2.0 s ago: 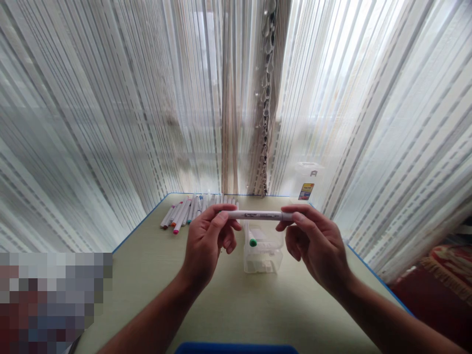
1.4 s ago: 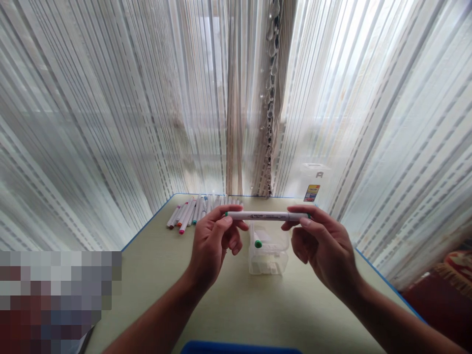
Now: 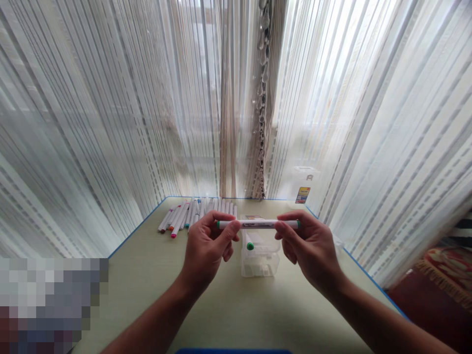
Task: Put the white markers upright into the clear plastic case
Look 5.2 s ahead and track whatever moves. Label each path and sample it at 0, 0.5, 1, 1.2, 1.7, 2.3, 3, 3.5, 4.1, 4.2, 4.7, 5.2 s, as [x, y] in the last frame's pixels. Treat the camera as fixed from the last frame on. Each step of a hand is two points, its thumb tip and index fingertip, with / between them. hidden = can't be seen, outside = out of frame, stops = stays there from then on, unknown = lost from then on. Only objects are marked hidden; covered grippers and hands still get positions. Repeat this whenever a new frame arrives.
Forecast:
white marker with green ends: [259, 224] [258, 220] [255, 219] [258, 218] [257, 216] [256, 217] [256, 216] [257, 215] [257, 221] [257, 221] [256, 218] [256, 217]
left hand: [241, 221]/[234, 223] [227, 213]/[235, 216] [224, 212]/[231, 214] [225, 212]/[231, 215] [229, 217]/[231, 212] [226, 219]/[225, 212] [227, 217]/[227, 210] [230, 216]/[229, 211] [238, 220]/[230, 220] [239, 221]/[231, 222] [225, 216]/[229, 213] [222, 216]/[230, 212]
right hand: [278, 222]/[279, 222] [292, 212]/[278, 214] [297, 211]/[278, 213] [295, 211]/[281, 214] [289, 216]/[283, 208] [288, 220]/[284, 212] [289, 220]/[285, 212] [291, 215]/[285, 211] [282, 221]/[285, 219] [279, 222]/[285, 221] [289, 217]/[283, 215] [295, 214]/[285, 214]

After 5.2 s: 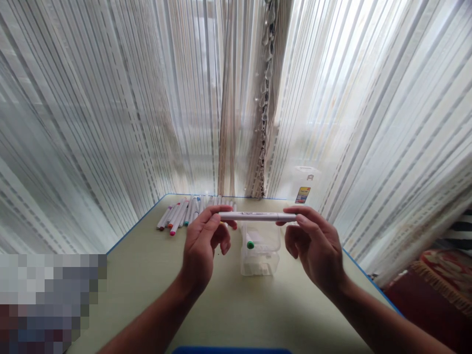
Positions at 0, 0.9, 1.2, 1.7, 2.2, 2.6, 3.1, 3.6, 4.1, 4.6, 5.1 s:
left hand: [223, 215]/[231, 211] [239, 219]/[232, 217] [240, 219]/[231, 220] [239, 219]/[231, 216] [233, 217]/[232, 209] [239, 219]/[234, 223] [240, 220]/[237, 221] [231, 215]/[236, 214] [225, 213]/[235, 210] [242, 219]/[235, 219] [234, 218]/[237, 213]
right hand: [297, 214]/[286, 214] [284, 216]/[284, 212] [281, 219]/[284, 218] [277, 222]/[282, 218] [289, 216]/[283, 212] [283, 218]/[284, 219] [281, 219]/[282, 220] [290, 215]/[281, 213] [298, 211]/[281, 210] [281, 221]/[280, 217] [290, 213]/[281, 215]

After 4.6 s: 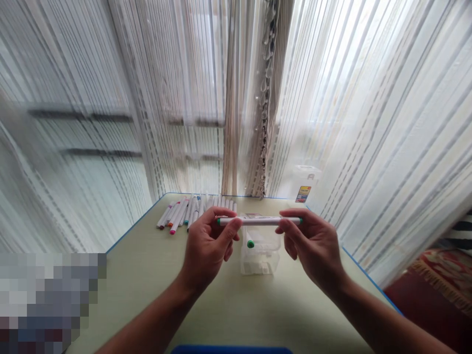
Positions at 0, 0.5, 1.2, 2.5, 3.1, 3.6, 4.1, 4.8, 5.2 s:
right hand: [281, 221]/[281, 217] [291, 212]/[282, 214] [280, 222]/[279, 219] [281, 221]/[276, 217] [286, 216]/[274, 217] [279, 220]/[273, 218] [281, 219]/[273, 218] [283, 218]/[275, 217] [284, 215]/[278, 215]

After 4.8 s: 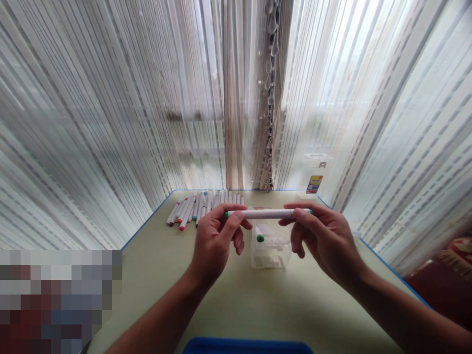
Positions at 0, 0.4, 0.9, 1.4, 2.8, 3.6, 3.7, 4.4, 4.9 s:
left hand: [244, 212]/[247, 211] [242, 210]/[243, 206] [236, 206]/[242, 200] [231, 206]/[241, 199] [241, 208]/[241, 208] [252, 216]/[243, 216] [251, 216]/[246, 215] [247, 212]/[247, 211] [238, 208]/[246, 208]
right hand: [294, 209]/[285, 209] [294, 207]/[288, 207] [300, 202]/[288, 201] [303, 201]/[288, 200] [296, 206]/[287, 205] [289, 212]/[288, 214] [289, 212]/[287, 213] [294, 208]/[287, 211] [306, 201]/[290, 205]

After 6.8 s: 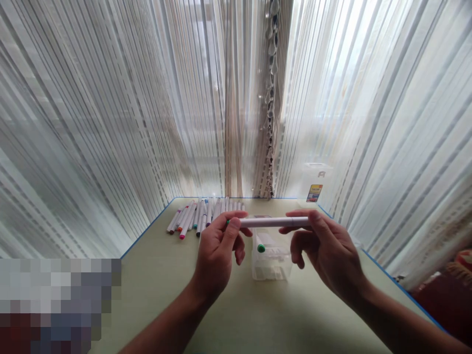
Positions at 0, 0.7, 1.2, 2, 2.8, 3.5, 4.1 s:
left hand: [241, 219]/[247, 218] [253, 226]/[248, 225] [242, 225]/[247, 219] [245, 224]/[250, 228] [254, 227]/[248, 223] [248, 221]/[247, 221] [258, 231]/[248, 222]
right hand: [311, 212]/[290, 218] [299, 219]/[288, 223] [295, 220]/[288, 222] [294, 222]/[284, 226] [296, 222]/[288, 224] [301, 217]/[289, 218] [294, 225]/[289, 222]

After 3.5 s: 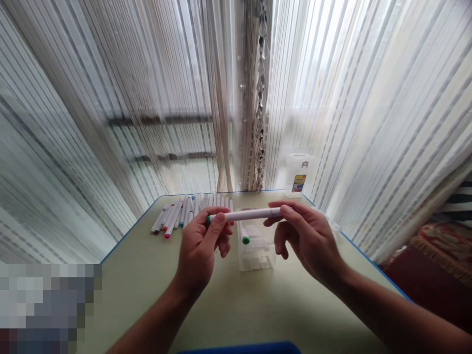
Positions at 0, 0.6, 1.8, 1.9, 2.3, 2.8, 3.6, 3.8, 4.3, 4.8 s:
left hand: [228, 215]/[229, 214] [239, 223]/[231, 215] [233, 221]/[230, 219] [233, 221]/[230, 221] [225, 216]/[231, 220] [234, 220]/[230, 218] [233, 222]/[229, 216] [235, 224]/[231, 216] [232, 220]/[231, 218] [229, 220]/[232, 221]
right hand: [280, 206]/[270, 208] [273, 214]/[270, 212] [271, 219]/[271, 215] [270, 218]/[271, 214] [278, 211]/[271, 216] [272, 217]/[271, 216] [272, 219]/[269, 214] [275, 214]/[271, 214] [273, 216]/[270, 214] [277, 213]/[273, 216]

